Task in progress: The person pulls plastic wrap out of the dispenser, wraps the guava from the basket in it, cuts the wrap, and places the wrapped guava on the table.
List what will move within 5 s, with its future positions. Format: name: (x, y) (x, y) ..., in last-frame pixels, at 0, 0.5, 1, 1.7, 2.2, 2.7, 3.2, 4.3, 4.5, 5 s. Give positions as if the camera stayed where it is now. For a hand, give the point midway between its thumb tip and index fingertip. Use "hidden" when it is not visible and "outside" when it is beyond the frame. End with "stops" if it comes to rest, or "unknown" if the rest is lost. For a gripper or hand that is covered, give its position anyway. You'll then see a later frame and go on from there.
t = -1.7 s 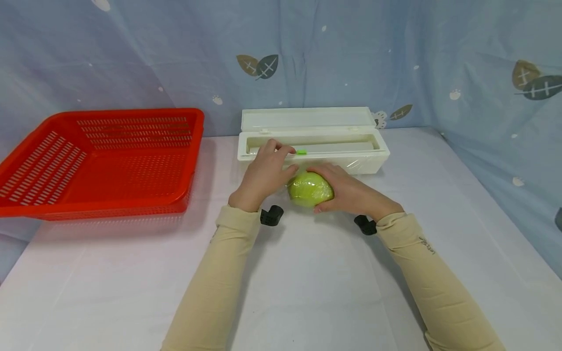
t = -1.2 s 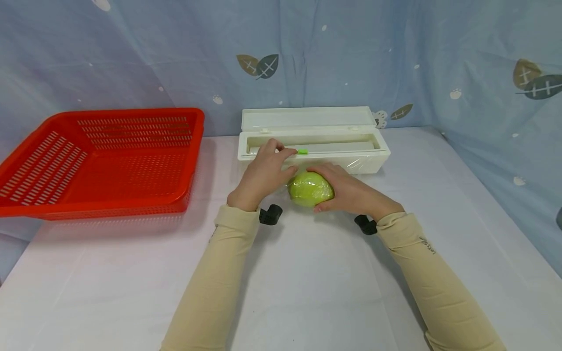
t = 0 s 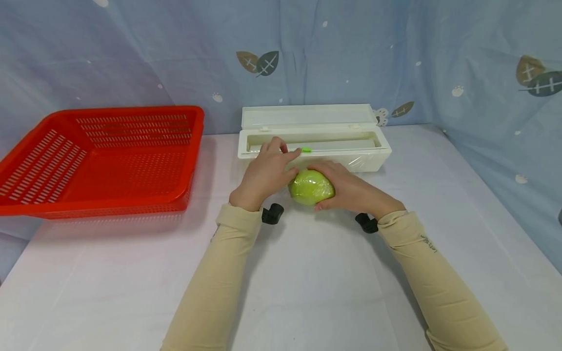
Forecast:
small green cutter slider: (306, 150) (307, 151) (309, 150) (312, 149) (314, 150) (316, 150) stops
left hand: (298, 160) (298, 159) (298, 158) (298, 157) (296, 158) (299, 159) (303, 157) (304, 158) (300, 155) (311, 172)

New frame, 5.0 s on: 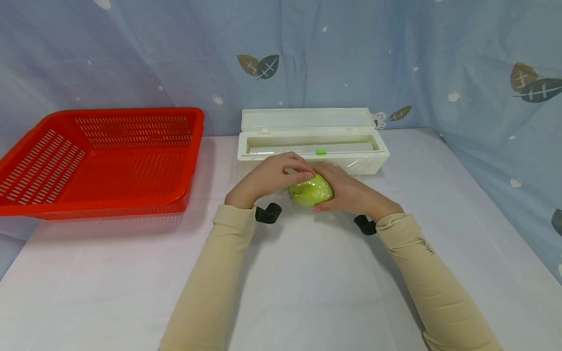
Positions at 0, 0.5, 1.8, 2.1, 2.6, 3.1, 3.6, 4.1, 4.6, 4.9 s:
left hand: (311, 174) (315, 186) stops
right hand: (308, 188) (310, 182) (327, 157) (325, 151) (319, 153) (318, 154) (318, 153) (319, 152) (322, 153) (325, 153)

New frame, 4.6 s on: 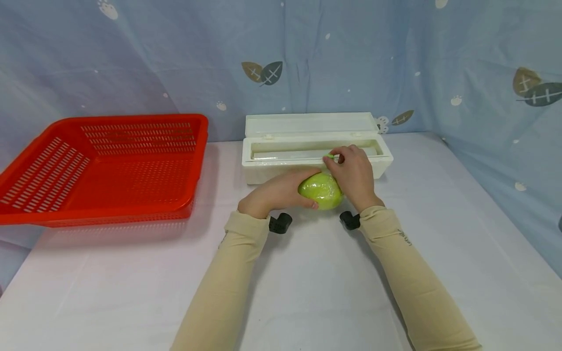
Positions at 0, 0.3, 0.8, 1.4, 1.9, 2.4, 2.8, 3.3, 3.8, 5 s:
small green cutter slider: (330, 156) (333, 156) (335, 155) (337, 156) (340, 156) (343, 156) (346, 156) (352, 155) (353, 156) (361, 154)
right hand: (326, 158) (329, 157) (332, 158) (334, 157) (336, 157) (340, 157) (343, 157) (348, 156) (349, 156) (358, 156)

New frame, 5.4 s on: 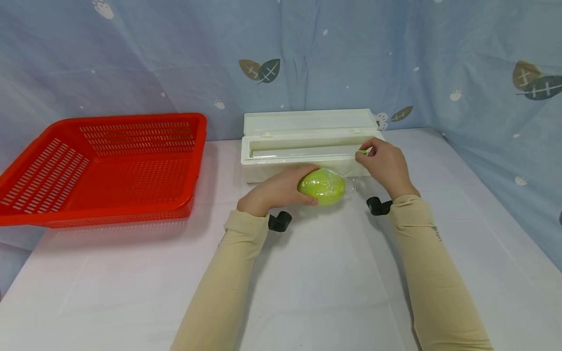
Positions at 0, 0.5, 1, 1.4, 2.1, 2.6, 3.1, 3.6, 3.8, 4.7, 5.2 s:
small green cutter slider: (363, 151) (369, 152) (375, 151) (380, 151) (382, 150) stops
right hand: (360, 152) (367, 152) (373, 152) (377, 151) (380, 150) (383, 148) (382, 148) (389, 152) (386, 158) (361, 179) (362, 190)

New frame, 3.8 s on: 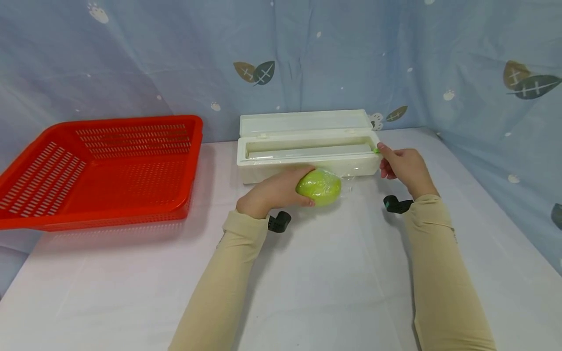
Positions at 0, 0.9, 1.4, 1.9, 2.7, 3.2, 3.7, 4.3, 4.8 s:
right hand: (381, 158) (356, 179) (357, 189) (363, 178) (339, 166) (346, 166) (334, 166) (326, 168) (326, 174)

